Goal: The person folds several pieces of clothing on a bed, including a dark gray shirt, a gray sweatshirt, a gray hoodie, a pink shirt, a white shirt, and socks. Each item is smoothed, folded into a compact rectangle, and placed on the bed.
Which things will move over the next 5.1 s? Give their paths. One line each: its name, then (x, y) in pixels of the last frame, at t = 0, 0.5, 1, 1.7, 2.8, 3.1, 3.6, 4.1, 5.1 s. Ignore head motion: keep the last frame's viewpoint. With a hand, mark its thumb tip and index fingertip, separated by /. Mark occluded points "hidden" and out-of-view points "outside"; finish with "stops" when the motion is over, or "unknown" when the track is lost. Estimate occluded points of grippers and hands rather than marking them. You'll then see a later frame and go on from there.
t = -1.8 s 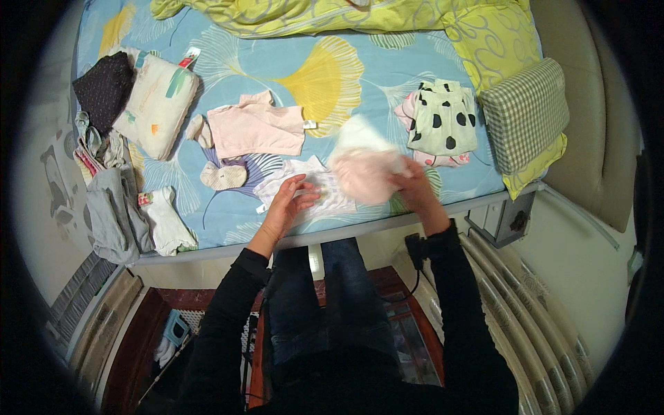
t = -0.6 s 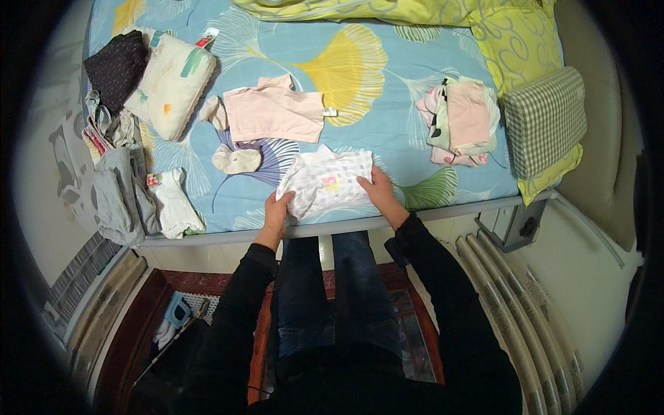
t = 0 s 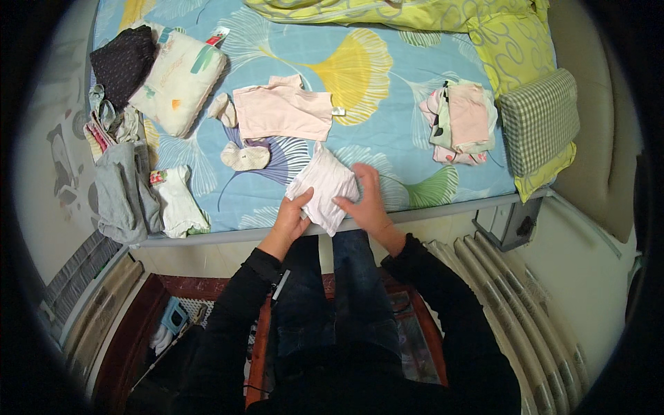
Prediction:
white and lilac patterned baby shirt: (325, 188) (418, 164) (467, 122) (472, 121) (472, 121) (472, 121) (472, 121) (472, 121) hidden
pale pink baby shirt: (283, 111) (283, 111) (283, 111) (283, 111) (330, 157) (320, 167) (348, 193) (443, 123) (471, 104)
left hand: (313, 190)/(315, 177) (312, 180)/(323, 179) (297, 173)/(301, 169) (265, 151)/(268, 143) (310, 170)/(317, 164) (326, 187)/(327, 176) (325, 173)/(324, 177) (321, 148)/(329, 156) (248, 160)/(233, 146)
right hand: (336, 199)/(347, 171) (422, 163)/(425, 152) (474, 136)/(490, 130) (444, 130)/(449, 117) (324, 200)/(319, 177) (343, 195)/(340, 166) (373, 191)/(370, 186) (457, 153)/(458, 137) (451, 126)/(460, 110)

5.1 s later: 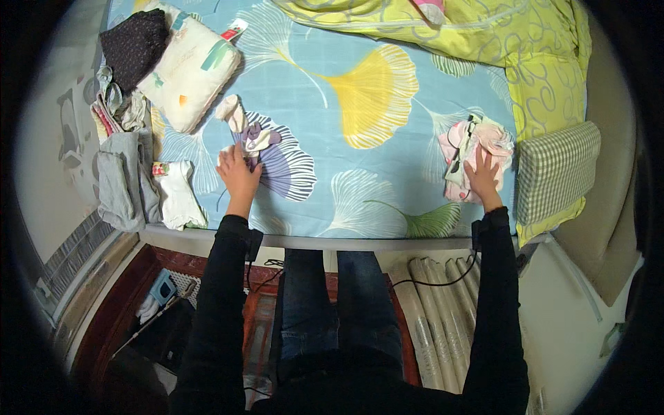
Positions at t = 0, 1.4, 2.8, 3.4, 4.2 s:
pale pink baby shirt: (491, 146) (490, 162) stops
pair of purple and white socks: (259, 139) (305, 190) (361, 178) (322, 209) (298, 218)
left hand: (253, 164)/(239, 148) (307, 204)/(306, 204) (333, 173)/(327, 173) (313, 200)/(312, 200) (288, 192)/(294, 194)
right hand: (465, 162)/(479, 146) (321, 198)/(314, 183) (377, 196)/(381, 186) (338, 204)/(339, 195) (309, 199)/(306, 193)

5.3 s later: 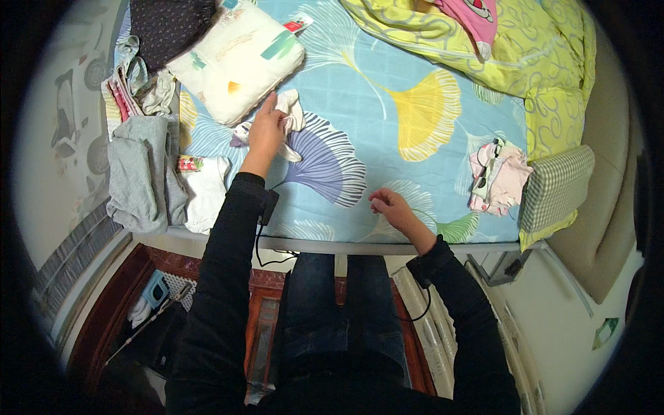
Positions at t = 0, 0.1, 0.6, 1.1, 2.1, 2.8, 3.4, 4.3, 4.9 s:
cream baby sock: (287, 151) (289, 148) (348, 201) (349, 218) (369, 234) (315, 218) (283, 105) stops
cream baby sock: (290, 109) (292, 110) (347, 187) (343, 209) (368, 230) (313, 215) (283, 105) stops
white long-sleeved shirt with print: (204, 193) (204, 193) (204, 193) (204, 193) (204, 193) (204, 193) (207, 190) (340, 214) (364, 236)
left hand: (283, 119)/(282, 118) (287, 118)/(286, 116) (347, 193)/(343, 192) (347, 216)/(343, 217) (360, 242)/(363, 236) (294, 192)/(302, 190) (218, 189)/(210, 176) (321, 212)/(334, 211) (352, 229)/(360, 230)
right hand: (373, 202)/(370, 201) (374, 202)/(371, 200) (345, 209)/(350, 179) (352, 227)/(346, 204) (367, 221)/(361, 200) (353, 227)/(348, 201) (369, 213)/(364, 206) (371, 224)/(371, 220) (381, 239)/(382, 238)

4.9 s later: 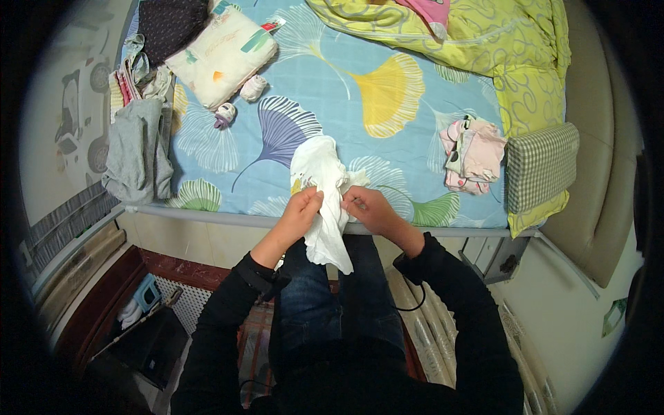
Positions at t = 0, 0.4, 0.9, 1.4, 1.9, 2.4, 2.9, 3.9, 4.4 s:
white long-sleeved shirt with print: (326, 197) (332, 177) (333, 187) (342, 188) (336, 220) (340, 140) stops
left hand: (315, 191)/(324, 195) (328, 201)/(340, 201) (281, 201)/(280, 201) (323, 173)/(323, 156) (223, 228)/(228, 209) (225, 142)/(230, 145) (308, 194)/(304, 190) (290, 108)/(282, 103) (348, 163)/(350, 143)
right hand: (346, 203)/(347, 204) (355, 205)/(357, 206) (388, 195)/(395, 197) (401, 201)/(399, 199) (450, 229)/(450, 228) (435, 160)/(439, 150) (378, 185)/(382, 177) (387, 111)/(387, 103) (432, 157)/(435, 153)

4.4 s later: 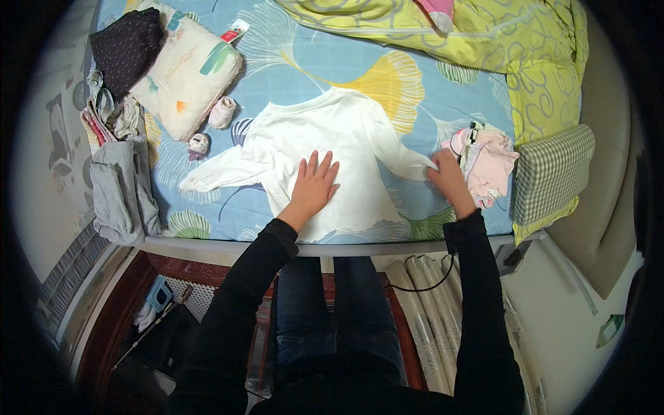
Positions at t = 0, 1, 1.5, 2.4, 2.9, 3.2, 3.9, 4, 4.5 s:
white long-sleeved shirt with print: (324, 161) (329, 164) (326, 169) (317, 170) (316, 171) (327, 169) (332, 187) (331, 188) (329, 150)
left hand: (336, 184)/(338, 162) (367, 226)/(372, 215) (359, 224)/(361, 218) (189, 187)/(197, 181) (320, 193)/(317, 173) (308, 201)/(294, 176) (282, 235)/(279, 223) (276, 234)/(275, 217) (271, 146)/(260, 128)
right hand: (432, 170)/(436, 165) (457, 176)/(459, 171) (465, 172)/(471, 166) (326, 185)/(315, 153) (366, 148)/(360, 138) (378, 147)/(378, 143) (388, 231)/(389, 219) (394, 226)/(395, 210) (390, 143)/(404, 126)

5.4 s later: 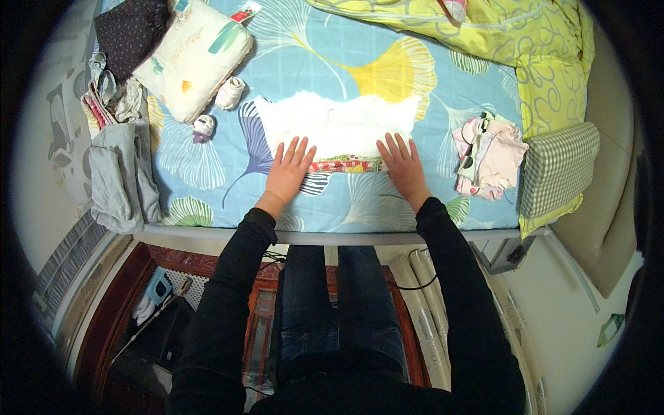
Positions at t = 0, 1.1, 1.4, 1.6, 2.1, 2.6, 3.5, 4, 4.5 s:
white long-sleeved shirt with print: (340, 133) (337, 179) (337, 181) (338, 180) (336, 184) (304, 185) (300, 183) (317, 183) (486, 167)
left hand: (303, 169)/(314, 147) (294, 185)/(284, 190) (298, 180)/(274, 165) (344, 194)/(348, 166) (346, 188)/(348, 164) (294, 183)/(300, 178) (293, 184)/(279, 160) (311, 193)/(313, 178) (375, 200)/(374, 192)
right hand: (392, 164)/(380, 142) (384, 177)/(391, 171) (387, 171)/(407, 158) (381, 165)/(396, 156) (381, 181)/(387, 163) (295, 218)/(299, 180) (314, 200)/(313, 171) (365, 190)/(348, 183) (475, 199)/(483, 184)

